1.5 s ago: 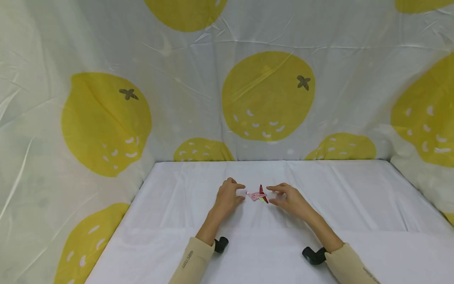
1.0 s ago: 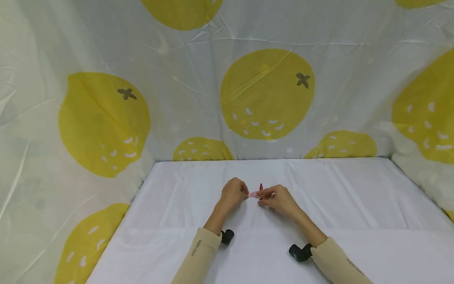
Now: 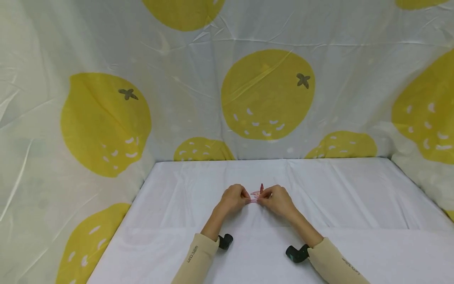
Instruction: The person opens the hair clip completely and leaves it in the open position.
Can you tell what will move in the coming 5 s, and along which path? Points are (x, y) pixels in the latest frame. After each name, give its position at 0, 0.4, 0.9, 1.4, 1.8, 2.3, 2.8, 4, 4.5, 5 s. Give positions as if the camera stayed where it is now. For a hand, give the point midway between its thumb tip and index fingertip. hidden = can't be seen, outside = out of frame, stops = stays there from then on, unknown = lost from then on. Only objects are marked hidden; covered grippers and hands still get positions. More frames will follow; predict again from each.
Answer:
pink snap hair clip: (253, 201) (256, 199) (257, 199) (257, 199) (254, 198) (256, 197) (257, 196) (257, 195) (259, 182) (260, 180)
left hand: (244, 201) (246, 200) (246, 201) (248, 201) (245, 198) (246, 198) (247, 199) (246, 198) (249, 184) (251, 180)
right hand: (255, 201) (257, 201) (260, 205) (259, 204) (254, 202) (255, 200) (257, 200) (258, 197) (261, 184) (263, 181)

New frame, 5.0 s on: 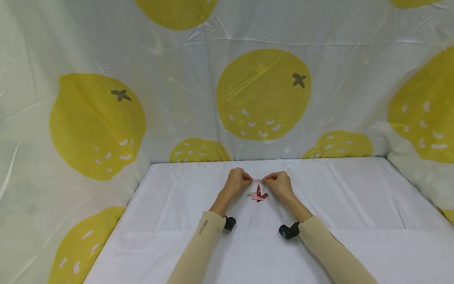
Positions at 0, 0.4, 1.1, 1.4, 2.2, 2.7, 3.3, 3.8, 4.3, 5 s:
red snap hair clip: (258, 190) (258, 190) (258, 190) (254, 192) (254, 201) (254, 198) (254, 196) (252, 192) stops
left hand: (247, 181) (247, 184) (243, 195) (245, 195) (246, 200) (244, 198) (245, 196) (244, 194) stops
right hand: (260, 182) (259, 184) (259, 192) (254, 194) (254, 204) (255, 202) (255, 196) stops

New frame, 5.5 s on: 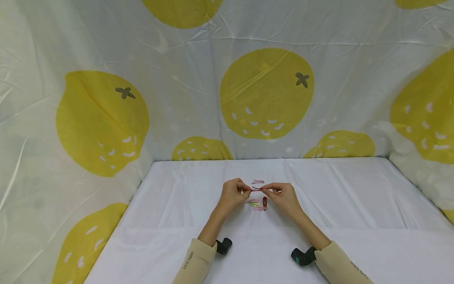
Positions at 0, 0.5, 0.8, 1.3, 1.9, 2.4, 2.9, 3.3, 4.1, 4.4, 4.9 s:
red snap hair clip: (265, 202) (265, 202) (265, 202) (265, 202) (265, 202) (265, 202) (265, 202) (261, 201) (262, 195) (260, 193) (258, 193)
left hand: (246, 192) (247, 193) (248, 191) (248, 188) (248, 188) (244, 191) (248, 202) (251, 204) (252, 200) (251, 196) (248, 193)
right hand: (257, 191) (259, 191) (259, 190) (260, 186) (259, 185) (265, 188) (261, 201) (259, 198) (263, 194) (262, 193) (258, 194)

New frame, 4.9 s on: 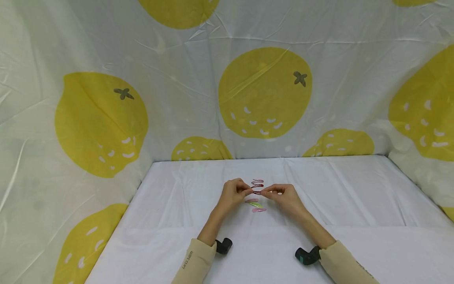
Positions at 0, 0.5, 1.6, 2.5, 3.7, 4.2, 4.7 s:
left hand: (247, 192) (247, 192) (248, 193) (248, 191) (247, 191) (241, 199) (243, 204)
right hand: (257, 193) (258, 194) (258, 193) (260, 189) (259, 188) (262, 192) (253, 204)

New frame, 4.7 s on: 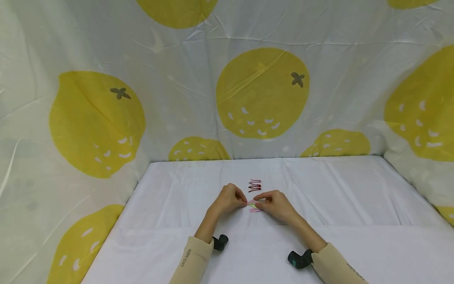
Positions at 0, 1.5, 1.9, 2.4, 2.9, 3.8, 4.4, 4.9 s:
pink snap hair clip: (251, 203) (253, 196) (253, 196) (254, 195) (254, 194) (255, 199) (255, 193) (255, 193)
left hand: (241, 205) (243, 196) (243, 197) (244, 196) (245, 195) (245, 202) (245, 195) (241, 196)
right hand: (251, 204) (254, 197) (254, 198) (255, 197) (255, 197) (256, 199) (256, 193) (258, 193)

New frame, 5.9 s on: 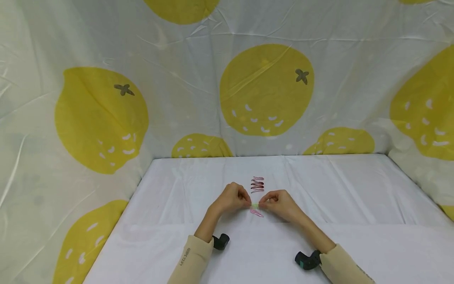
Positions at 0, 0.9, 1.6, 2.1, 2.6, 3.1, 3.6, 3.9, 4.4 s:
yellow-green snap hair clip: (255, 205) (257, 197) stops
left hand: (245, 205) (247, 199) stops
right hand: (256, 206) (257, 197) (257, 198) (258, 198) (258, 198) (258, 196) stops

